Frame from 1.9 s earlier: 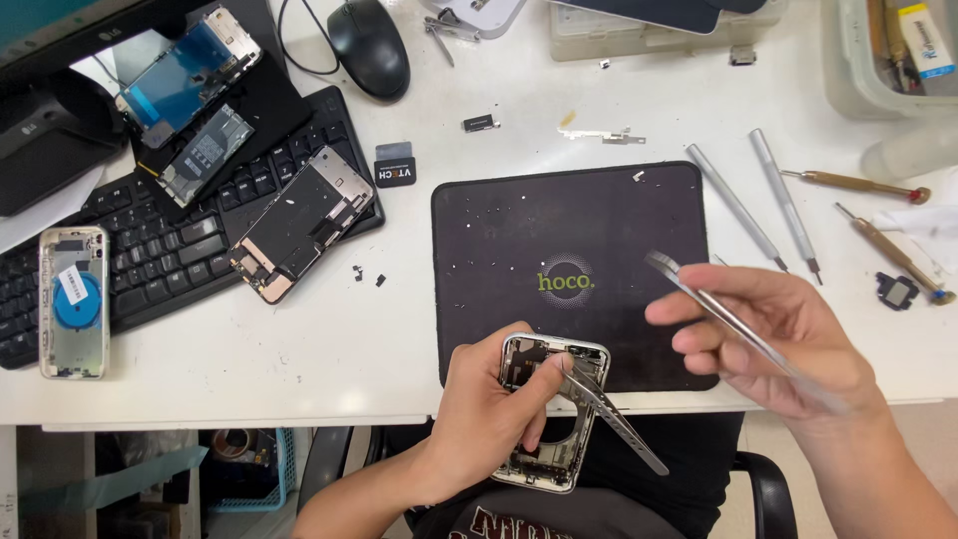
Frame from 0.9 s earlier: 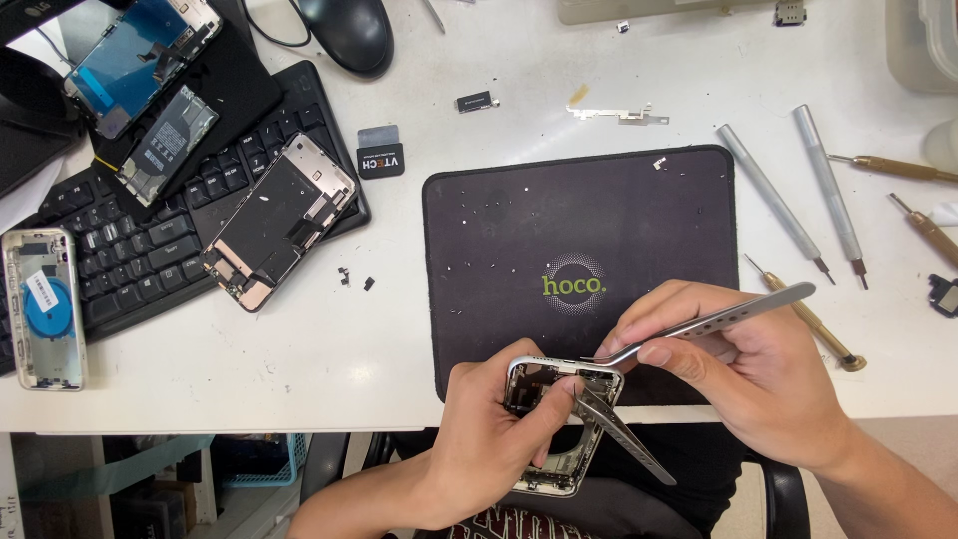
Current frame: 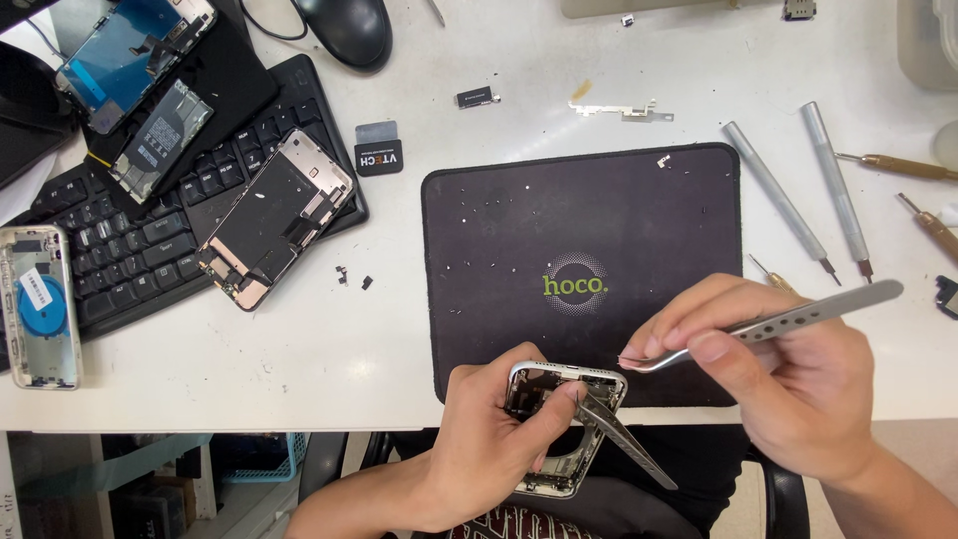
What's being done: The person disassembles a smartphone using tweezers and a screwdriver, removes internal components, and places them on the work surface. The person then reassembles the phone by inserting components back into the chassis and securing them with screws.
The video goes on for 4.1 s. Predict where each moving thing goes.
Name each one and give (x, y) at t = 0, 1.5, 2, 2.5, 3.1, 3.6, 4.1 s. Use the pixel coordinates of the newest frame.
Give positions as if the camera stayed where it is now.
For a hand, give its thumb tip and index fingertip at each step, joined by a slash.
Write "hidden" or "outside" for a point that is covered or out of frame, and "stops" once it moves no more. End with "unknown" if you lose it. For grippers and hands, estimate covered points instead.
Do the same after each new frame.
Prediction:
white phone chassis: (563, 430) (561, 417) (557, 421) (550, 428) (532, 426) (548, 439) (543, 438)
curved steel tweezers: (624, 440) (594, 390) (589, 398) (616, 438) (595, 439) (609, 451) (602, 451)
curved steel tweezers: (766, 326) (607, 511) (605, 504) (749, 360) (826, 375) stops
gold screwdriver with red band: (907, 166) (907, 166) (907, 166) (907, 166) (907, 166) (879, 163) (787, 332)
left hand: (578, 385)/(557, 411) (567, 367)/(554, 399) (568, 371)/(549, 407) (562, 377)/(545, 412) (545, 371)/(543, 401) (565, 387)/(541, 421) (561, 389)/(547, 420)
right hand: (700, 336)/(677, 338) (596, 386)/(609, 372) (592, 412)/(610, 388) (724, 369)/(733, 330) outside (913, 189)/(937, 182) (778, 349)/(813, 322)

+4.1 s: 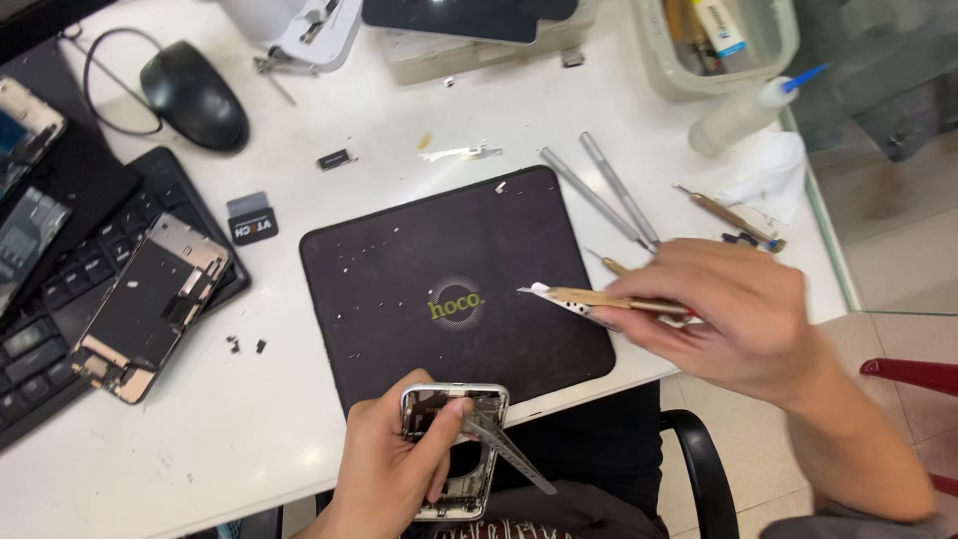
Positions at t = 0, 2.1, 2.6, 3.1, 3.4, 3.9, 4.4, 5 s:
white phone chassis: (452, 452) (468, 465) (465, 462) (457, 449) (455, 439) stops
curved steel tweezers: (507, 451) (523, 470) (520, 470) (510, 457) (511, 445) stops
gold screwdriver with red band: (614, 301) (688, 168) stops
gold screwdriver with red band and star cap: hidden hidden hidden (604, 70) (494, 262) (493, 282) (485, 287) (475, 287)
left hand: (461, 402)/(454, 434) (474, 415)/(461, 449) (471, 413)/(466, 440) (460, 396)/(460, 420) stops

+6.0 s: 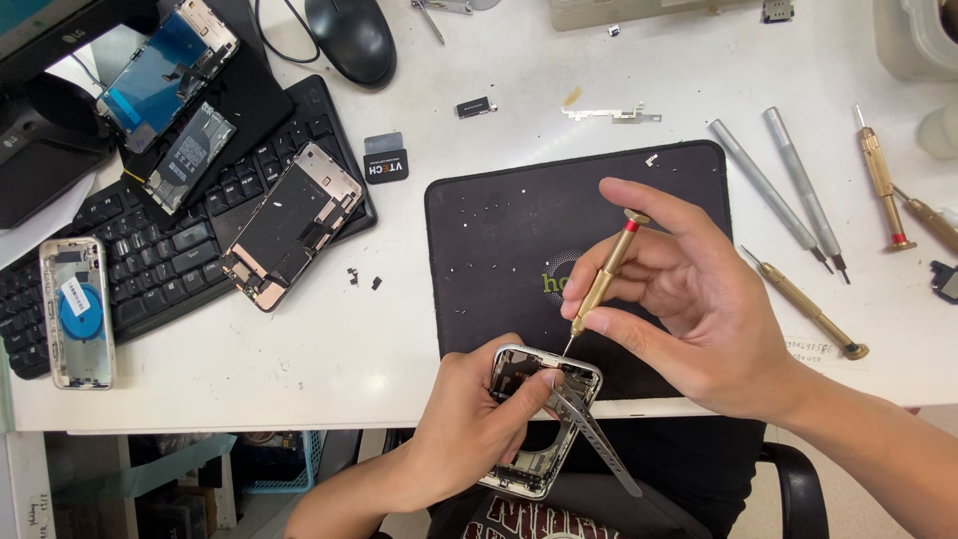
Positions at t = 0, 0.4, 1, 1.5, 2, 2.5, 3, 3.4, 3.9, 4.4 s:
curved steel tweezers: (597, 440) (565, 433) (578, 406) (573, 391) (571, 382) stops
gold screwdriver with red band and star cap: (603, 277) (715, 377) (603, 482) (592, 443) (587, 439) (586, 440) (586, 438) (573, 445) (581, 455) (583, 461)
left hand: (555, 375)/(543, 402) (546, 363)/(530, 395) (536, 355)/(530, 386) (535, 351)/(532, 387) (535, 350)/(535, 386) (535, 351)/(532, 388) (535, 350)/(532, 388) (533, 350)/(530, 388) (534, 356)/(530, 394) (536, 362)/(533, 397)
right hand: (594, 321)/(604, 181) (681, 410)/(718, 301) (573, 412)/(588, 389) (573, 394)/(585, 374) stops

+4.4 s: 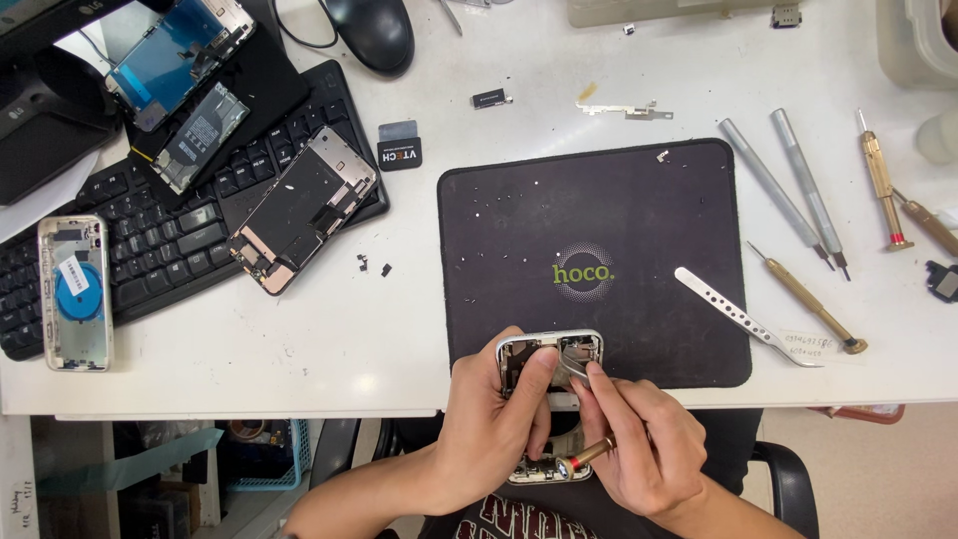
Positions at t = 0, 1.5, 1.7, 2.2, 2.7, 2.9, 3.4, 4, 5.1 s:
white phone chassis: (551, 406) (611, 407) (639, 409) (592, 396) (575, 390) (569, 383) (566, 378) (567, 378) (559, 380)
curved steel tweezers: (581, 373) (692, 410) (696, 430) (656, 401) (578, 341) (567, 341) stops
gold screwdriver with red band and star cap: (594, 452) (731, 484) (776, 496) (705, 446) (588, 361) (569, 353) (562, 343) (557, 341) (514, 313)
left hand: (550, 352)/(546, 388) (627, 336)/(604, 319) (647, 336)/(621, 322) (542, 346)/(518, 320) (532, 346)/(508, 323) (531, 346)/(512, 326) (530, 346)/(517, 323) (530, 351)/(520, 328) (521, 366)/(525, 336)
right hand: (582, 381)/(598, 364) (688, 419)/(695, 402) (702, 443)/(696, 429) (666, 421)/(671, 394) (592, 361)/(594, 330) (581, 355)/(579, 325) (583, 359)/(579, 324) (585, 358)/(577, 325) (574, 360)/(567, 324)

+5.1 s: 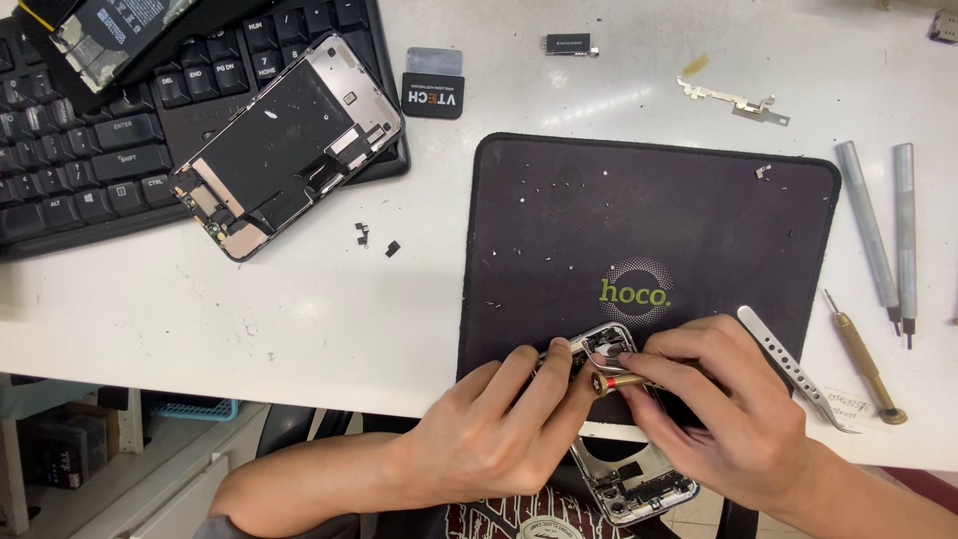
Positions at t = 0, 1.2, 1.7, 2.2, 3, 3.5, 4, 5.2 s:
white phone chassis: (623, 424) (623, 433) (621, 434) (623, 439) (608, 440) stops
curved steel tweezers: (617, 368) (670, 395) (673, 395) (676, 403) (615, 383) stops
curved steel tweezers: (790, 368) (790, 368) (790, 368) (842, 385) (622, 281) (615, 275) (617, 276) (631, 275)
gold screwdriver with red band and star cap: (626, 380) (644, 276) (838, 336) (807, 359) stops
right hand: (623, 385)/(633, 353) (647, 298)/(630, 268) (834, 358)/(845, 316) (814, 409)/(825, 378) (600, 319)/(604, 295) (593, 316)/(597, 291) stops

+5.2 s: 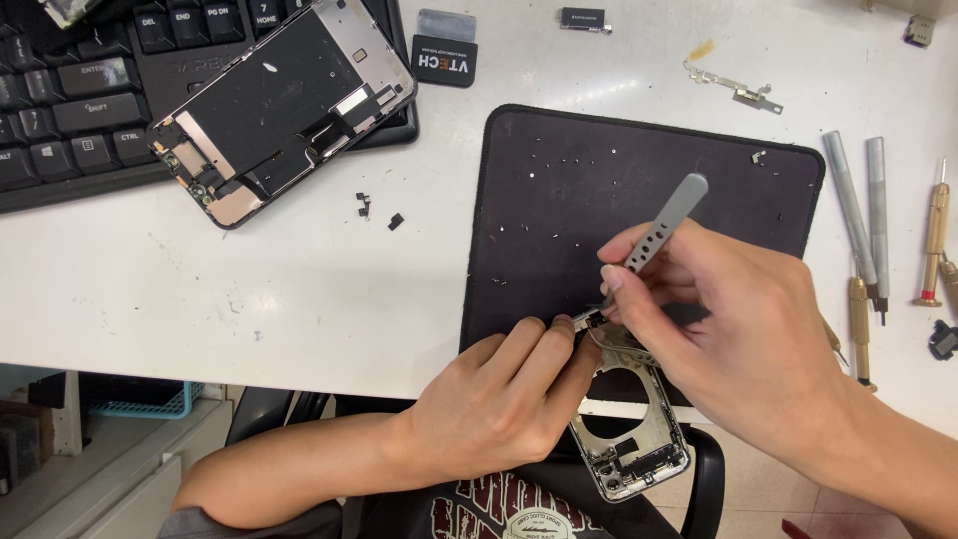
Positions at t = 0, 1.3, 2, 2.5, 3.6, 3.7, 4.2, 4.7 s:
curved steel tweezers: (626, 349) (625, 341) (623, 342) (620, 343) (621, 343) (619, 344) (607, 348) (602, 346)
curved steel tweezers: (650, 244) (666, 391) (656, 411) (650, 407) (646, 396) (646, 390) (625, 382) (622, 378)
left hand: (569, 366)/(583, 332) (574, 363)/(587, 329) (588, 362)/(580, 327) (592, 365)/(581, 330) (585, 365)/(579, 331) (590, 381)/(575, 338) (578, 391)/(559, 341) (576, 387)/(560, 339)
right hand: (613, 283)/(614, 255) (654, 395)/(646, 339) (634, 353)/(643, 329) (633, 359)/(639, 331) (639, 354)/(640, 328) (644, 354)/(643, 331) (628, 364)/(628, 335) (629, 363)/(623, 332)

